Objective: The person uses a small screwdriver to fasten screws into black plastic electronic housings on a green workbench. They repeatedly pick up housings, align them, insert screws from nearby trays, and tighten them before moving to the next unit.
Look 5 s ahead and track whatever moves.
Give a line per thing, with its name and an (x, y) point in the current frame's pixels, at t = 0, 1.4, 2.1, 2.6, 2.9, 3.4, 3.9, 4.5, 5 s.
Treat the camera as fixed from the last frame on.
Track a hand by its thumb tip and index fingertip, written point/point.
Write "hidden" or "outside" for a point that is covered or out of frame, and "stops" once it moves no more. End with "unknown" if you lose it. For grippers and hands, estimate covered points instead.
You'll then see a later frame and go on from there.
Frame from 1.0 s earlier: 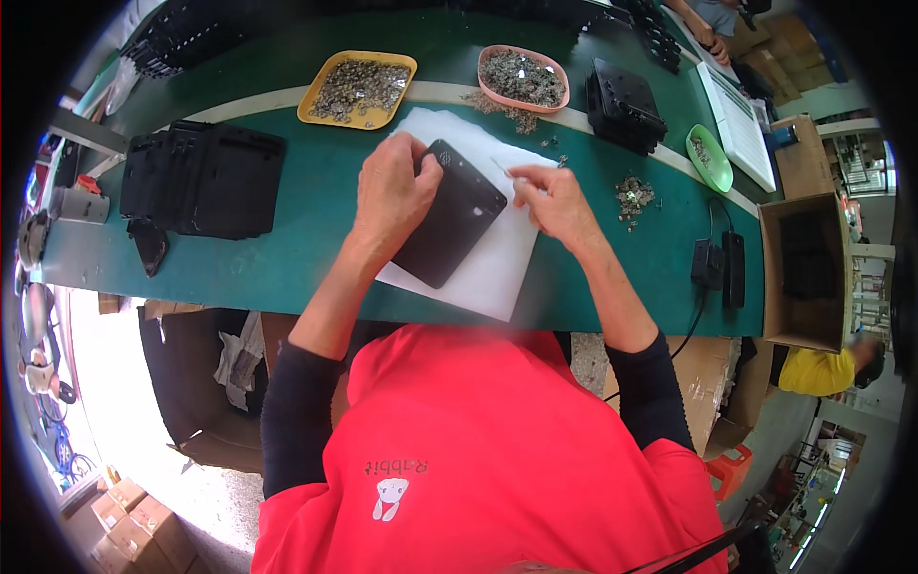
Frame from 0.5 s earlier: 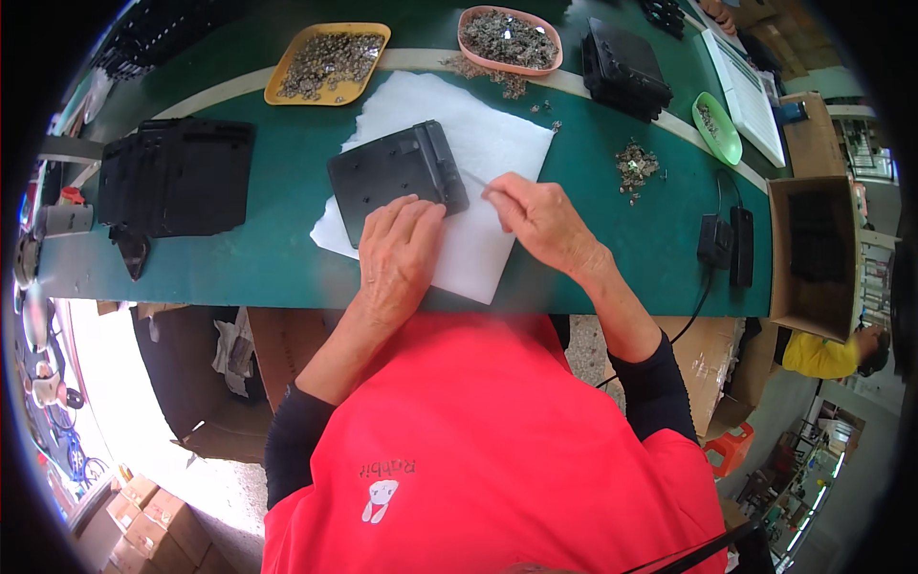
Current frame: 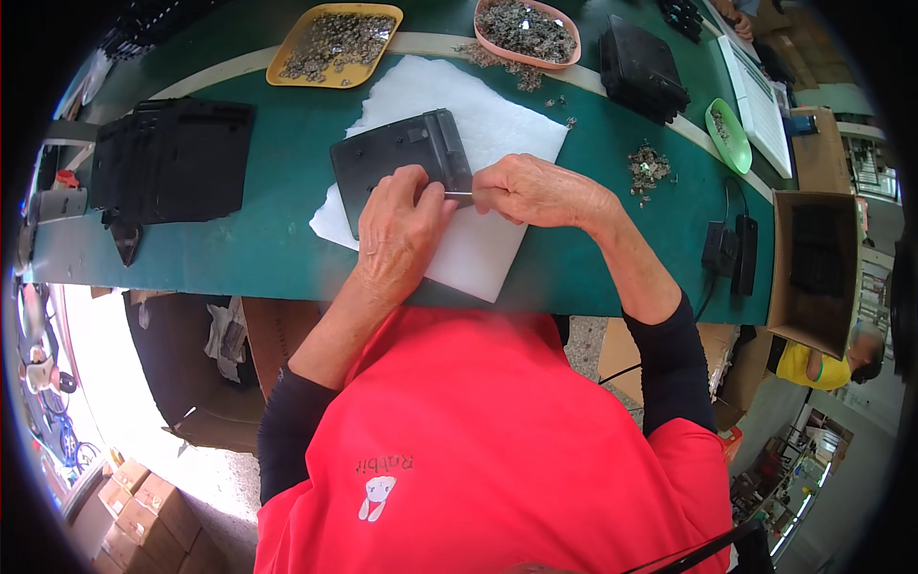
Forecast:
black plastic housing: (400, 169) (402, 172) (401, 175) (406, 173) (406, 176) (403, 176) (401, 180) (416, 155) (522, 89)
small yellow-handled screwdriver: (485, 195) (518, 143) (489, 183) (491, 93) (471, 80) (441, 69) (457, 110) (525, 136) (577, 191)
left hand: (442, 207)/(438, 188) (454, 210)/(443, 166) (459, 212)/(448, 166) (465, 210)/(456, 157) (467, 211)/(457, 159) (466, 210)/(456, 161) (464, 213)/(454, 165) (449, 195)/(460, 177) (494, 96)/(495, 73)
right hand: (491, 199)/(490, 209) (496, 124)/(483, 126) (466, 178)/(464, 155) (464, 98)/(466, 104) (444, 87)/(458, 88) (418, 77)/(445, 94) (435, 120)/(446, 116) (499, 136)/(490, 129) (576, 134)/(548, 117)

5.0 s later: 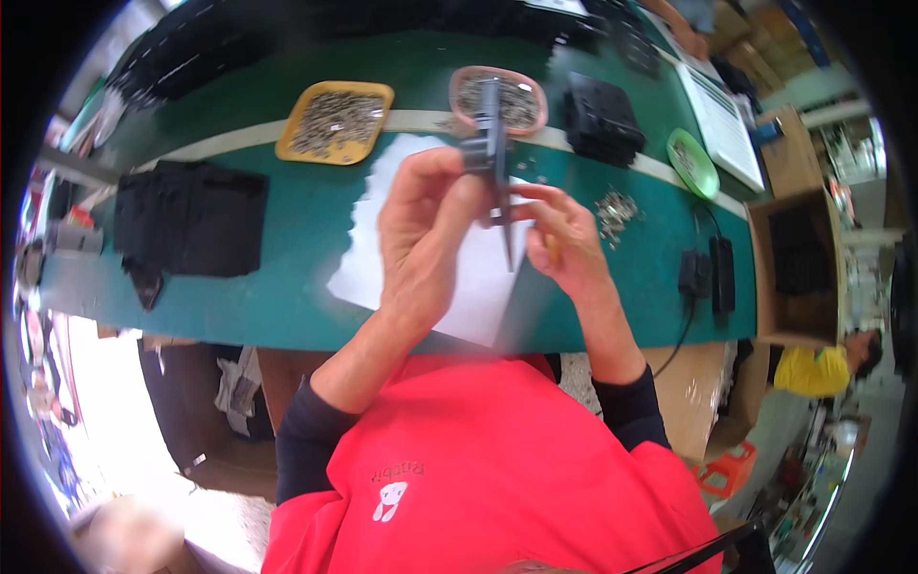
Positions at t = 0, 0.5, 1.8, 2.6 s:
black plastic housing: (495, 165) (600, 100) (610, 110) (610, 110)
small yellow-handled screwdriver: (551, 244) (646, 169) (644, 212) (590, 194)
black plastic housing: (222, 221) (227, 219) (440, 255) (446, 260)
left hand: (470, 178)/(470, 159) (239, 154)/(214, 147) (401, 233)/(395, 224) (414, 250)/(392, 212)
right hand: (545, 195)/(522, 182) (637, 137)/(637, 141) (627, 205)/(626, 202) (569, 202)/(570, 210)

